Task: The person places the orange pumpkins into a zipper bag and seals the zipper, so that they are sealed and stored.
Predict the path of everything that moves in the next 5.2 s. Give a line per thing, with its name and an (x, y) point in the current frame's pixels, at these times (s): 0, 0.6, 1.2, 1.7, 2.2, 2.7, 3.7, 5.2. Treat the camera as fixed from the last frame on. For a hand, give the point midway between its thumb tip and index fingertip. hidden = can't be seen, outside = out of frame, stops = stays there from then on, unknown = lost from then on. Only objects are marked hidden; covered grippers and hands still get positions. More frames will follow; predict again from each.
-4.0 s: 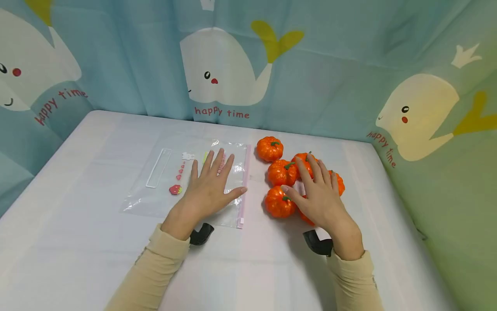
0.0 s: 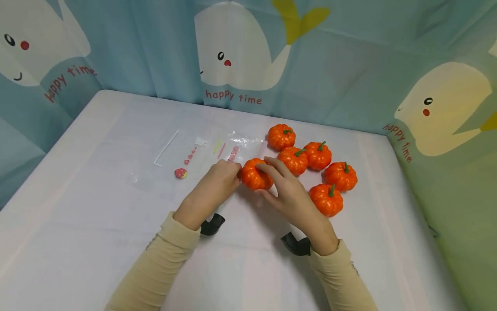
clear zipper bag: (198, 164) (195, 159) (196, 171) (192, 178) (191, 179) (192, 171) stops
orange toy pumpkin: (256, 175) (253, 183) (258, 175) (253, 175) (251, 173) (251, 171) (247, 169) (234, 161)
left hand: (236, 179) (239, 174) (243, 181) (246, 191) (248, 183) (243, 177) stops
right hand: (256, 181) (253, 188) (256, 183) (255, 182) (255, 179) (255, 193) (255, 181) (250, 191)

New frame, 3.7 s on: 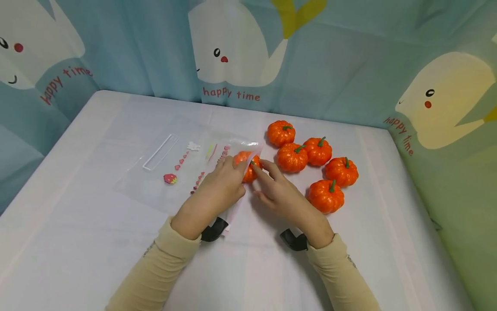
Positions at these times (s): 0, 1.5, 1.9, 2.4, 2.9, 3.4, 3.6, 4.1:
orange toy pumpkin: (246, 167) (234, 160) stops
orange toy pumpkin: (291, 158) (291, 158) (291, 157) (292, 157) (291, 159) (287, 163) (286, 164) (283, 169)
right hand: (254, 179) (249, 190) (285, 163) (290, 164) (289, 165) (284, 165) (282, 167) (280, 172)

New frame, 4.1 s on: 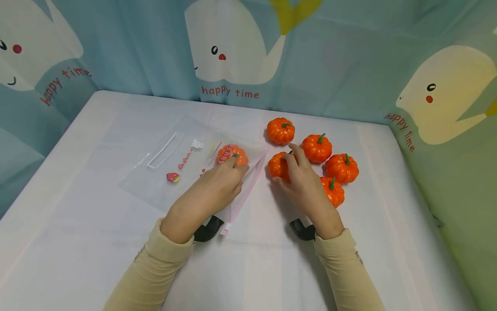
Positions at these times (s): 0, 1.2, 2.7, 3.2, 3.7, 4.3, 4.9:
orange toy pumpkin: (282, 167) (256, 179) (247, 180) (246, 178) (239, 173) (237, 168) (231, 161)
right hand: (279, 170) (254, 183) (249, 187) (257, 197) (244, 198) (240, 199) (239, 197)

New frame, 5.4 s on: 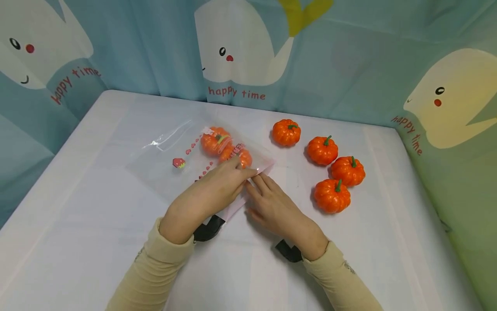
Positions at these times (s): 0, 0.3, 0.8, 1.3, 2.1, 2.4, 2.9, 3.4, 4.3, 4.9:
orange toy pumpkin: (332, 196) (332, 196) (330, 193) (329, 190) (312, 181) (310, 181) (295, 179) (269, 175) (264, 178) (264, 179)
left hand: (250, 178) (247, 175) (245, 174) (244, 175) (240, 177) (232, 184) (239, 178) (246, 175) stops
right hand: (246, 197) (252, 195) (301, 180) (316, 189) (312, 181) (308, 180) (294, 179) (270, 177) (268, 179) (272, 192)

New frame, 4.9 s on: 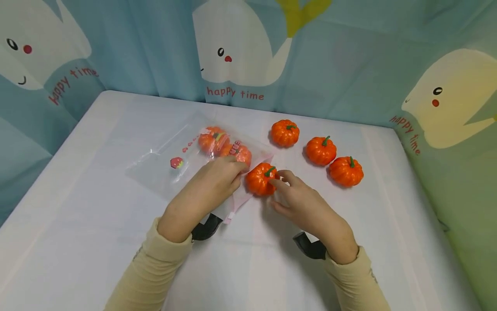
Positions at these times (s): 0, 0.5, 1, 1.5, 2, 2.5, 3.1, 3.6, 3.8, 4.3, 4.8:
orange toy pumpkin: (262, 180) (257, 181) (250, 172) (248, 170) (243, 167) (238, 169) (239, 165) (244, 161) (246, 156) stops
right hand: (270, 192) (259, 197) (252, 190) (251, 190) (246, 193) (243, 199) (246, 195) (249, 192) (253, 190) (255, 188) (271, 184)

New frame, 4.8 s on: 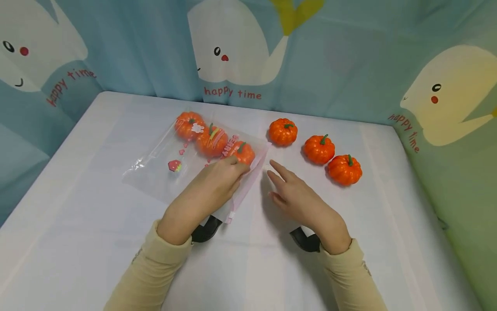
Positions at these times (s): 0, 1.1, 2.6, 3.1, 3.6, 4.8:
orange toy pumpkin: (344, 170) (343, 169) (307, 179) (283, 181) (267, 182) (257, 183)
left hand: (245, 176) (229, 201) (248, 174) (247, 177) (250, 178) (239, 211)
right hand: (269, 184) (344, 159) (306, 180) (279, 183) (265, 182) (260, 182)

